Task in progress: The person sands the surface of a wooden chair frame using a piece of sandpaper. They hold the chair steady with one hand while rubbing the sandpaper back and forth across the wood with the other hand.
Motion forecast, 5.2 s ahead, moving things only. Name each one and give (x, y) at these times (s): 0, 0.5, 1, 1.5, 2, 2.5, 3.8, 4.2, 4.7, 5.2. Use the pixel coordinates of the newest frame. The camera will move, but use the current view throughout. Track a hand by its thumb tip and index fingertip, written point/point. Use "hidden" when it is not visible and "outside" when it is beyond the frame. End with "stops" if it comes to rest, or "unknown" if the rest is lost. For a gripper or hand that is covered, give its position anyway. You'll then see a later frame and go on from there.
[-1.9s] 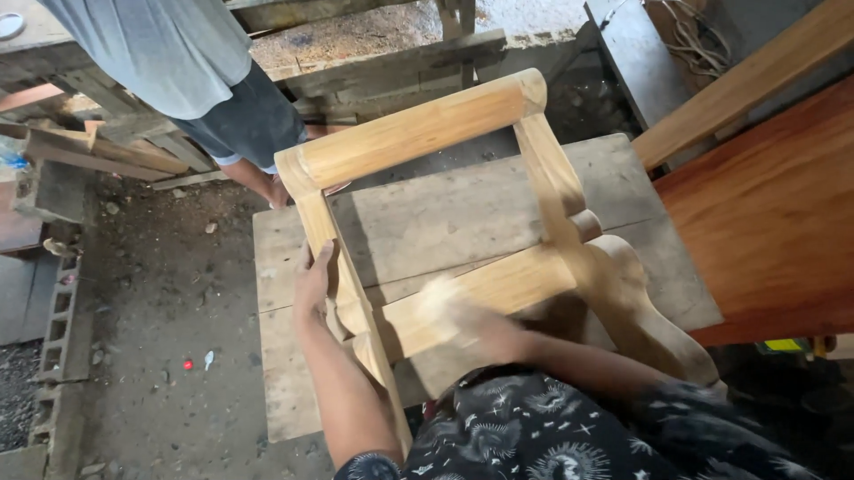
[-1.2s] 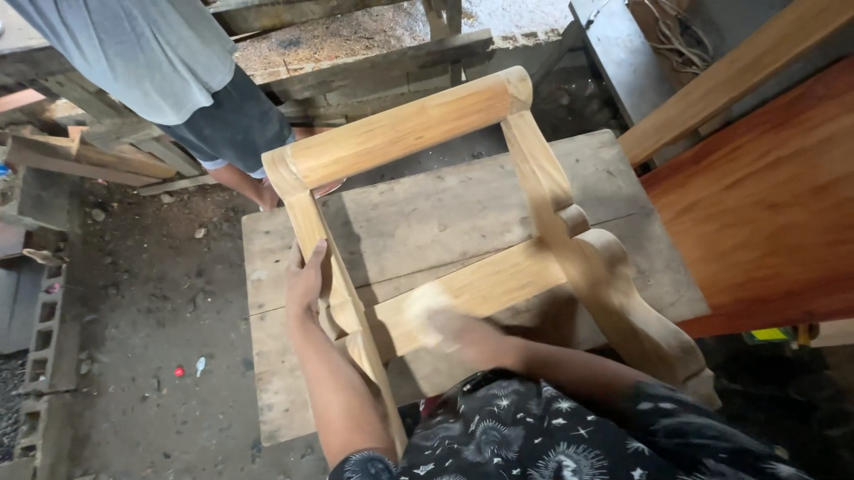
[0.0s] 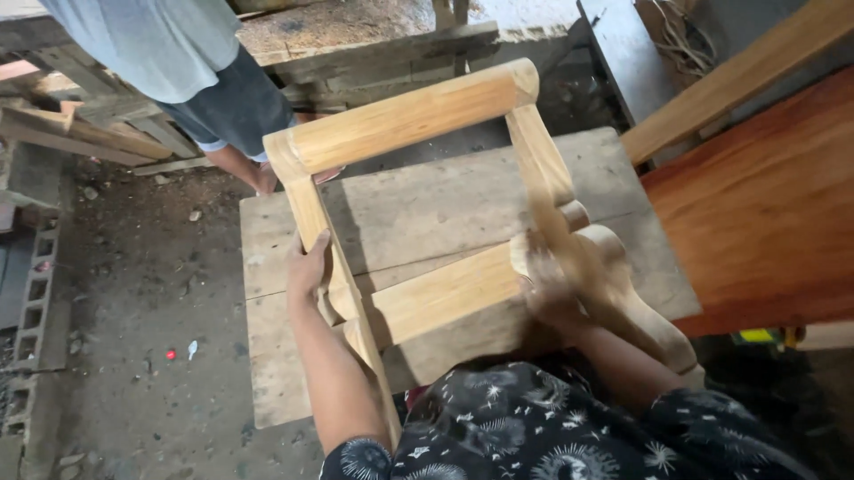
piece of sandpaper: (523, 255) (516, 264) (425, 304) (411, 304) (470, 261) (519, 251) (392, 290) (531, 256) (444, 291) (399, 316)
wooden chair frame: (456, 289) (462, 287) (477, 282) (478, 281) (470, 286) (468, 287) (469, 280) (465, 284) (471, 280) (472, 280)
left hand: (328, 229)/(306, 223) (353, 253)/(313, 233) (351, 254)/(317, 236) (349, 253)/(317, 237) (348, 255)/(313, 235) (351, 252)/(315, 232) (336, 256)/(308, 233) (347, 255)/(307, 231) (351, 248)/(310, 233) (347, 248)/(312, 233)
right hand: (474, 302)/(463, 289) (508, 290)/(500, 267) (441, 335)/(422, 313) (430, 335)/(412, 314) (478, 304)/(469, 279) (486, 300)/(476, 284) (427, 331)/(415, 317) (506, 287)/(502, 267) (452, 325)/(440, 310) (404, 364)/(403, 355)

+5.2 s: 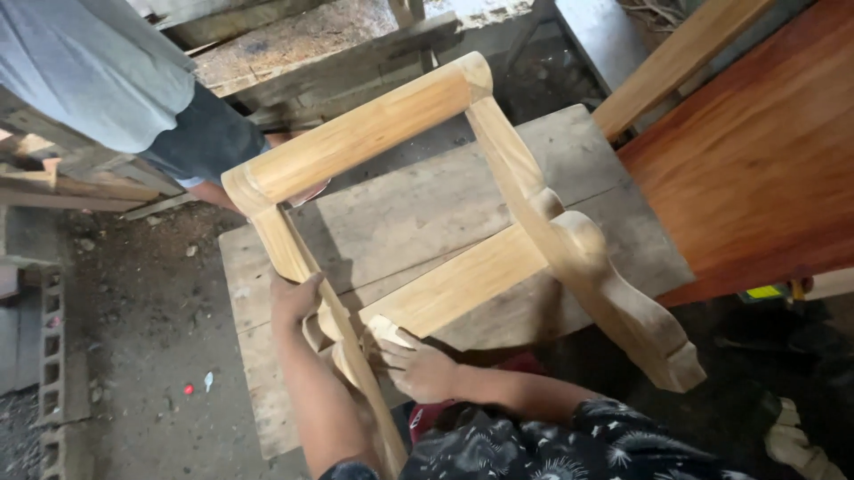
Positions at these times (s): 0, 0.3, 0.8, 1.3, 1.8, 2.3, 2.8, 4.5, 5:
piece of sandpaper: (386, 331) (518, 262) (401, 315) (404, 293) (499, 256) (509, 253) (413, 294) (372, 309) (482, 262)
wooden chair frame: (454, 284) (446, 291) (453, 286) (451, 290) (442, 296) stops
left hand: (321, 272)/(286, 261) (318, 276)/(286, 268) (317, 274)/(290, 270) (312, 274)/(295, 275) (315, 271)/(291, 272) (312, 275)/(289, 271) (307, 273)/(283, 265) (310, 278)/(292, 281) (318, 280)/(294, 272)
right hand: (397, 378)/(395, 369) (498, 271)/(506, 275) (429, 342)/(413, 314) (425, 325)/(408, 301) (518, 314)/(514, 289) (513, 289)/(523, 277) (414, 340)/(402, 318) (395, 341)/(386, 325) (381, 355)/(375, 333)

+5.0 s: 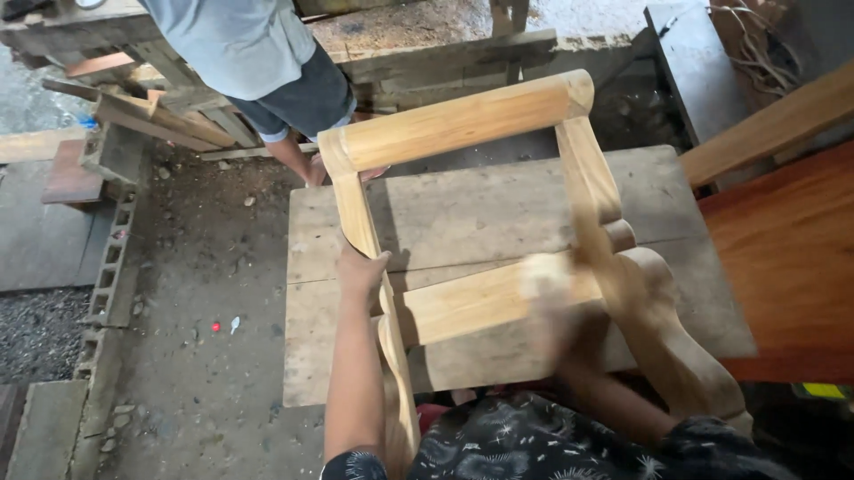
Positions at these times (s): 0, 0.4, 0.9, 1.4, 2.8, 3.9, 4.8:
piece of sandpaper: (544, 275) (534, 282) (512, 277) (455, 283) (454, 301) (438, 289) (512, 257)
wooden chair frame: (494, 296) (496, 297) (503, 295) (536, 287) (575, 271) (580, 271) (586, 277)
left hand: (385, 250)/(363, 238) (381, 251)/(361, 246) (527, 309)/(518, 274) (487, 319)/(471, 300) (476, 327)/(452, 316) (455, 310)/(433, 297) (515, 289)/(500, 258)
right hand: (424, 338)/(421, 316) (522, 316)/(524, 295) (508, 328)/(520, 320) (646, 357)/(666, 300) (700, 382)/(684, 359) (699, 370)/(688, 360) (704, 367)/(688, 360)

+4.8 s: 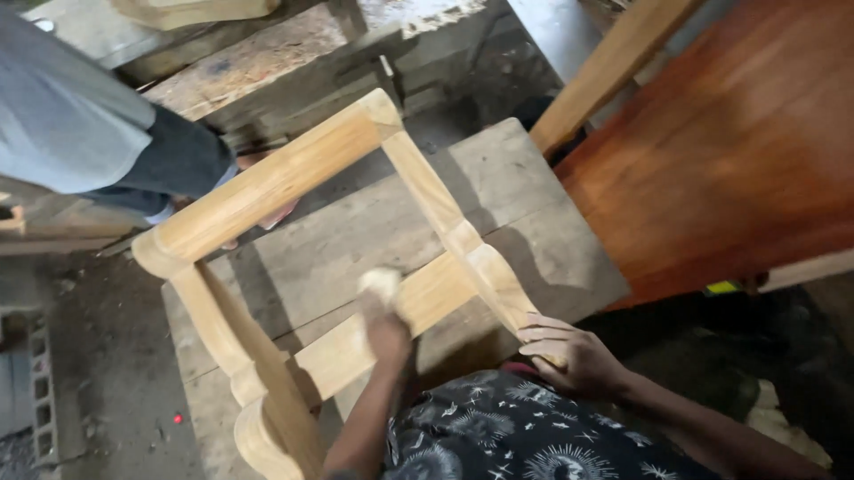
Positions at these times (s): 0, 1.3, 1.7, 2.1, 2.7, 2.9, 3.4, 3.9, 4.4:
piece of sandpaper: (380, 285) (341, 326) (429, 275) (343, 327) (438, 269) (431, 287) (410, 318) (363, 327) (454, 305)
wooden chair frame: (390, 320) (374, 321) (375, 328) (376, 322) (374, 327) (371, 332) (383, 330) stops
left hand: (392, 315)/(368, 290) (379, 352)/(342, 333) (436, 302)/(423, 271) (366, 352)/(346, 333) (447, 287)/(440, 263) (431, 309)/(424, 285) (416, 341)/(404, 327) (378, 353)/(357, 328) (477, 320)/(468, 311)
right hand: (533, 359)/(521, 354) (528, 358)/(513, 344) (527, 358)/(515, 342) (526, 360)/(513, 349) (482, 301)/(504, 253) (468, 278)/(476, 243) (461, 256)/(464, 255) stops

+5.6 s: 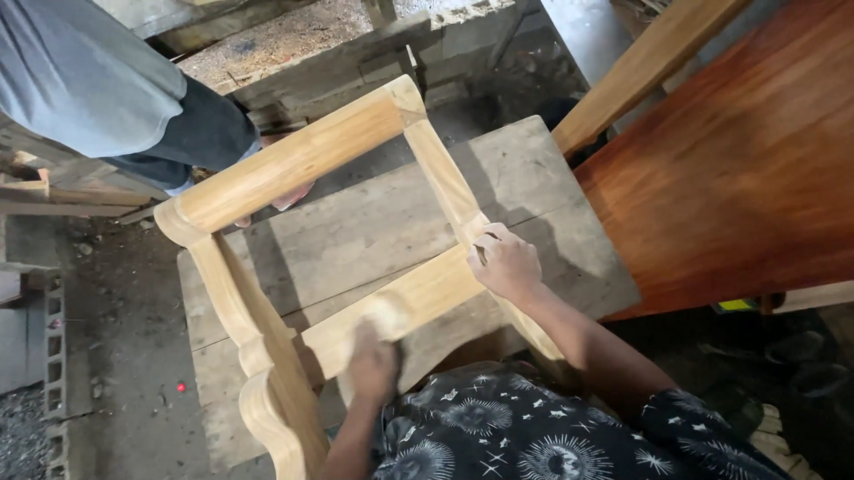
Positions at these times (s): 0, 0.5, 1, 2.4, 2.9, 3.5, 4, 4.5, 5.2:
piece of sandpaper: (382, 317) (374, 310) (452, 275) (398, 290) (341, 346) (447, 284) (427, 288) (329, 339) (398, 299)
left hand: (381, 340)/(366, 320) (381, 340)/(369, 317) (480, 288)/(470, 266) (430, 305)/(417, 289) (378, 351)/(358, 332) (469, 313)/(469, 279) (447, 306)/(418, 278) (330, 366)/(324, 334) (421, 319)/(413, 304)

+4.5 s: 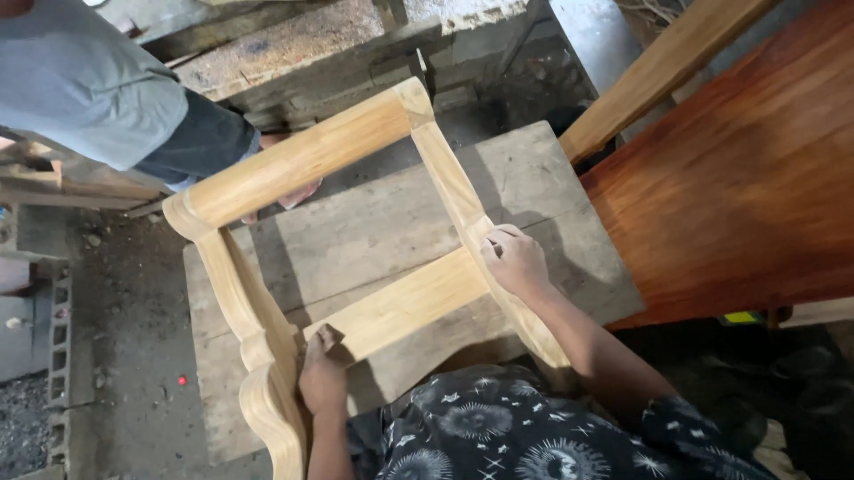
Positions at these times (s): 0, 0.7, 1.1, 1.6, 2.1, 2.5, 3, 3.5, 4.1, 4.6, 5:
piece of sandpaper: (328, 336) (399, 300) (380, 292) (327, 338) (455, 281) (334, 342) (460, 282) (368, 318) (321, 342) (430, 264) (317, 332)
left hand: (328, 363)/(324, 331) (421, 320)/(414, 305) (397, 293)/(400, 300) (360, 347)/(352, 349) (471, 296)/(465, 275) (351, 342)/(342, 325) (482, 299)/(472, 274) (395, 327)/(381, 304) (336, 347)/(332, 333) (437, 278)/(440, 253) (328, 327)/(327, 319)

